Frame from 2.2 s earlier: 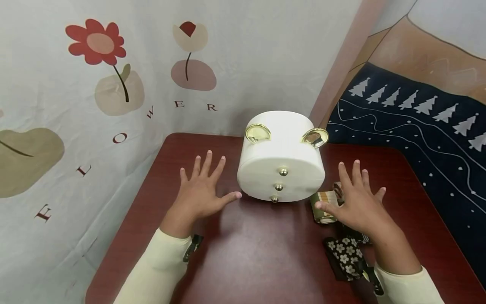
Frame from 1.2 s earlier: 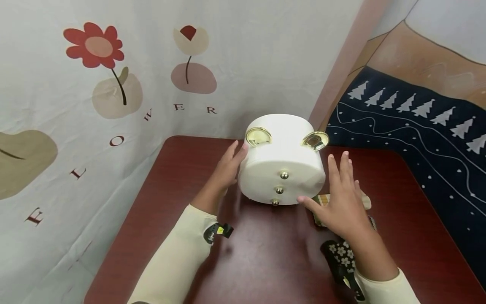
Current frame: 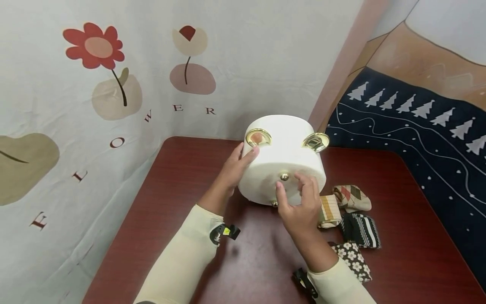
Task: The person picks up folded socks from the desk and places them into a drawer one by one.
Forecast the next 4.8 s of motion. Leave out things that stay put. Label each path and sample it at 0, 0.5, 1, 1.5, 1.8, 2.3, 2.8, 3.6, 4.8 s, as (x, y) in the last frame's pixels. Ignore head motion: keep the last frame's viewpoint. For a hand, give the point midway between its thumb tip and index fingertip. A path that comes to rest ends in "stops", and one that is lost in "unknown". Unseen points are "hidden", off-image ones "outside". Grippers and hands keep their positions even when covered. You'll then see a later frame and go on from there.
white arched drawer with gold knob: (284, 172) (284, 172) (285, 174) (285, 181) (284, 188) (283, 194) stops
right hand: (280, 178) (277, 176) (278, 178) (278, 188) (278, 197) (279, 208) (277, 213) (288, 221) (343, 227)

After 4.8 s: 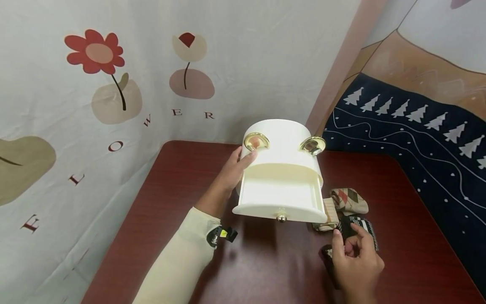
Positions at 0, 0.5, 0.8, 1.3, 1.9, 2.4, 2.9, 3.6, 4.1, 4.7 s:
dark floral folded socks: (329, 258) (329, 258) (329, 258) (336, 261) (336, 261) (339, 248) (349, 229) (356, 206) (329, 183) (276, 177)
right hand: (340, 229) (335, 239) (336, 245) (336, 254) (333, 251) (338, 236) (348, 218) (353, 194) (323, 174) (274, 173)

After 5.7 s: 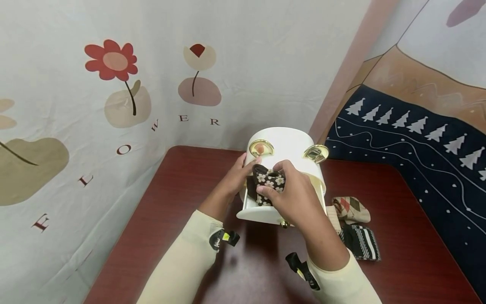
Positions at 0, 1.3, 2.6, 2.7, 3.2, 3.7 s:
right hand: (261, 179) (257, 186) (269, 192) (271, 186) (317, 180) (359, 184)

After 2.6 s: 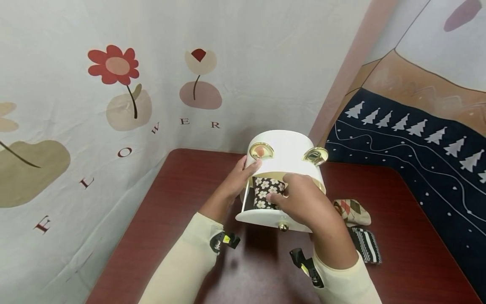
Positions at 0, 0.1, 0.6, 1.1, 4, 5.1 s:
black and white striped folded socks: (366, 245) (366, 245) (366, 245) (366, 245) hidden (375, 224)
right hand: (269, 193) (271, 188) (316, 182) (358, 186) unknown

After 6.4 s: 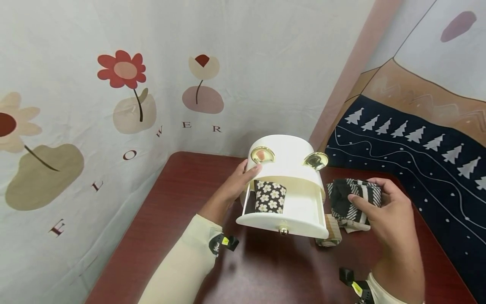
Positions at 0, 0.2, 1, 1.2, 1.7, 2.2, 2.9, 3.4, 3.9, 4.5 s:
black and white striped folded socks: (355, 202) (347, 199) (320, 201) (313, 201) (301, 198) stops
right hand: (352, 191) (345, 189) (317, 192) (311, 193) (298, 192) (302, 190) (307, 197) (304, 196) (310, 194) (311, 213)

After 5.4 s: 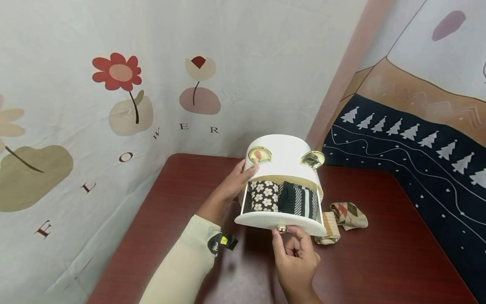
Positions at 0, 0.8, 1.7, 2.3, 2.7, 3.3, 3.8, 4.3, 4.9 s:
white arched drawer with gold knob: (281, 215) (283, 204) (283, 192) (283, 187) stops
right hand: (274, 231) (277, 214) (275, 199) (274, 191) (275, 192) (276, 203) (270, 207) (270, 209) (270, 220)

